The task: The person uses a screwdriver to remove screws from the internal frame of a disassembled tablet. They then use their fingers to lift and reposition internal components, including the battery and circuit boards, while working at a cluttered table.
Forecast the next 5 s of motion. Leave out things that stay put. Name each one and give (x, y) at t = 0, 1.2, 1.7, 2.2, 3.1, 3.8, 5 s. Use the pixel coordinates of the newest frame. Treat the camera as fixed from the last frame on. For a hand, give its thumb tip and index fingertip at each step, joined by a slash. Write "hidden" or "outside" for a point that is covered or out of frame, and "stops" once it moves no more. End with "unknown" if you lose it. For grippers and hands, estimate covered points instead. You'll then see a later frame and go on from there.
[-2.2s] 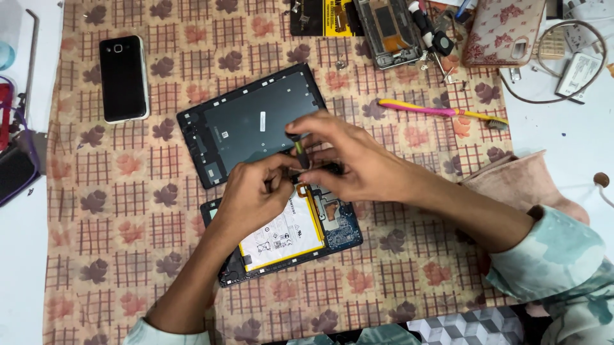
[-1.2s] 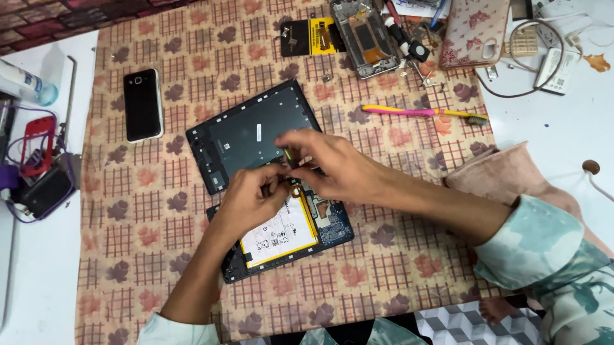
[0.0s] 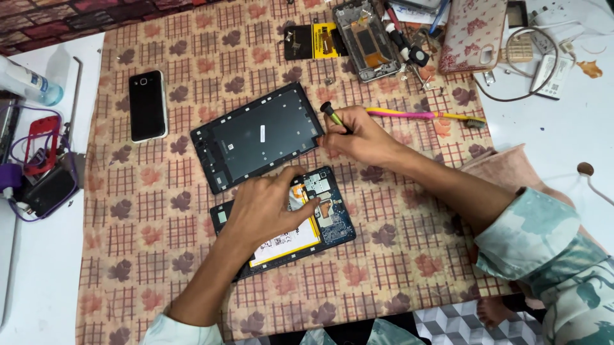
black and green precision screwdriver: (339, 122) (344, 147) (339, 111) (321, 128) (314, 147) (299, 171) (302, 156)
left hand: (315, 201)/(300, 173) (298, 287)/(316, 184) (300, 264)/(304, 176) (322, 207)/(302, 161) (319, 206)/(296, 166) (320, 206)/(295, 165) (326, 207)/(291, 146)
right hand: (326, 140)/(349, 138) (360, 129)/(359, 161) (324, 136)/(336, 93) (317, 150)/(335, 93) (315, 167)/(321, 121) (304, 186)/(298, 159) (299, 177)/(297, 137)

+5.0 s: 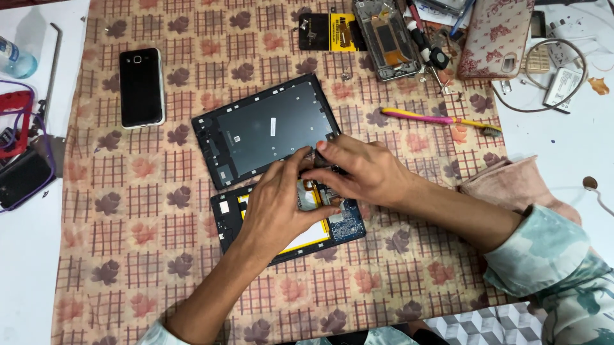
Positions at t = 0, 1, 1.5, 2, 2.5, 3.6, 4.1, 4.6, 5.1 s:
black and green precision screwdriver: (319, 159) (321, 151) (319, 151) (320, 149) (315, 163) (318, 144) (312, 158) (318, 142) (317, 140)
left hand: (337, 213)/(303, 147) (334, 195)/(273, 136) (327, 194)/(281, 140) (326, 194)/(283, 140) (326, 194)/(283, 137) (332, 202)/(283, 142) (321, 192)/(281, 142) (307, 165)/(277, 128) (307, 168)/(294, 141)
right hand: (312, 181)/(321, 140) (316, 165)/(320, 125) (312, 175)/(320, 126) (312, 160)/(321, 119) (315, 172)/(313, 145) (316, 165)/(313, 115) (315, 174)/(304, 145) (313, 164)/(309, 112) (316, 155)/(314, 109)

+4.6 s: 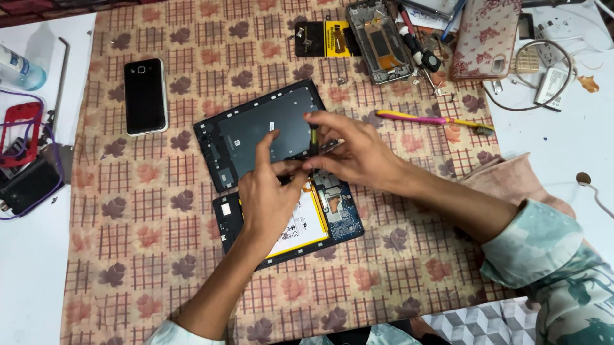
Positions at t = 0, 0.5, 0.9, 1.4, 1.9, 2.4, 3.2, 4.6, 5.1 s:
black and green precision screwdriver: (314, 143) (313, 141) (309, 147) (312, 145) (307, 160) (307, 151) (310, 147) (306, 151) (305, 155)
left hand: (304, 166)/(275, 130) (305, 169)/(292, 143) (303, 170)/(298, 157) (305, 169)/(296, 165) (303, 173)/(299, 156) stops
right hand: (310, 164)/(305, 114) (313, 156)/(310, 112) (309, 162)/(300, 122) (317, 162)/(299, 120) (304, 173)/(293, 142) (317, 163)/(297, 129) (313, 159)/(302, 121) (311, 169)/(290, 131) (306, 166)/(288, 134)

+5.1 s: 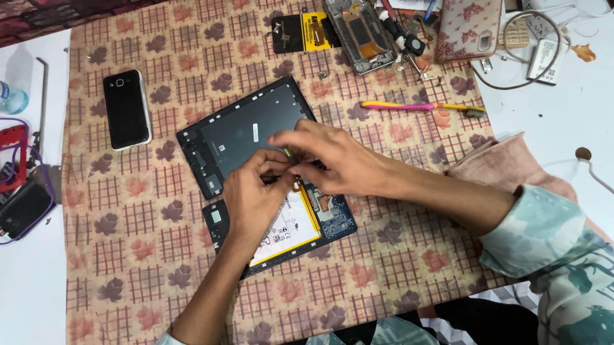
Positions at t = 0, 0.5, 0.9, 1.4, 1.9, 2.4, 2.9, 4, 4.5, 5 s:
black and green precision screwdriver: (290, 156) (289, 157) (332, 132) (321, 134) (321, 133) (317, 125) (325, 122) (320, 140) (314, 147) (303, 162)
left hand: (292, 174)/(284, 160) (288, 173)/(282, 162) (324, 199)/(292, 172) (347, 221)/(291, 171) (344, 219)/(295, 177) (321, 218)/(296, 162) (317, 206)/(294, 156) (320, 205)/(295, 166) (319, 205)/(292, 171) (327, 252)/(287, 180)
right hand: (294, 166)/(268, 136) (299, 172)/(271, 140) (344, 146)/(323, 112) (330, 147)/(300, 115) (333, 151)/(300, 110) (313, 145)/(322, 77) (314, 145)/(314, 127) (310, 159)/(313, 139) (310, 161)/(310, 119) (303, 178)/(301, 146)

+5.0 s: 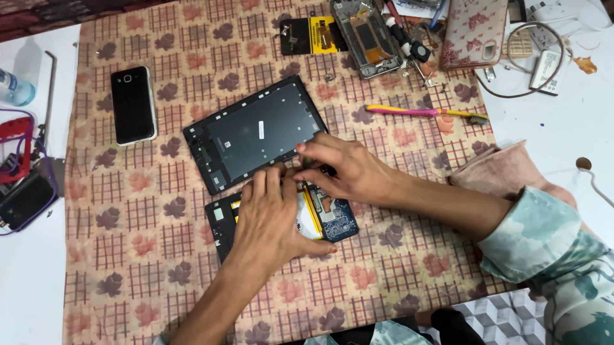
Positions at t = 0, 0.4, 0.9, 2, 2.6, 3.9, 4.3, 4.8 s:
black and green precision screwdriver: (305, 163) (317, 175) (319, 176) (309, 191) (306, 183) (301, 171) (301, 172) (302, 151)
opened tablet body with exposed battery and circuit board: (281, 220) (277, 226) (275, 233) (272, 235) (273, 238) (279, 237) (280, 235) (284, 238)
left hand: (326, 253)/(287, 180) (329, 251)/(284, 181) (302, 203)/(272, 155) (289, 192)/(272, 179) (293, 193)/(268, 185) (300, 193)/(272, 180) (301, 192)/(274, 179) (304, 195)/(279, 176)
right hand: (304, 179)/(304, 147) (301, 186)/(312, 148) (310, 189)/(324, 168) (311, 202)/(308, 199) (325, 181)/(312, 179) (305, 191)/(288, 156) (317, 181)/(294, 161) (307, 170)/(285, 121)

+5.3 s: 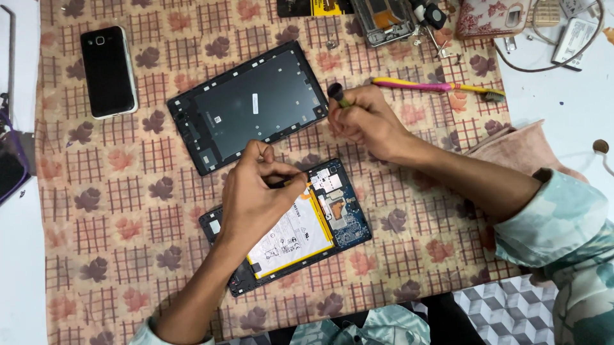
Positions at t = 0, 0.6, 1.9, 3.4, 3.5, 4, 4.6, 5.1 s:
black and green precision screwdriver: (343, 103) (330, 116) (346, 95) (353, 117) (353, 117) (352, 119) (347, 115) (350, 111)
left hand: (298, 178)/(273, 166) (303, 179)/(271, 161) (330, 203)/(312, 162) (345, 217)/(311, 172) stops
right hand: (346, 121)/(347, 130) (327, 131)/(329, 141) (344, 119)/(336, 89) (338, 142)/(348, 121) (338, 143)/(349, 122) (339, 145)/(348, 127) (342, 142)/(335, 122) (344, 129)/(343, 112)

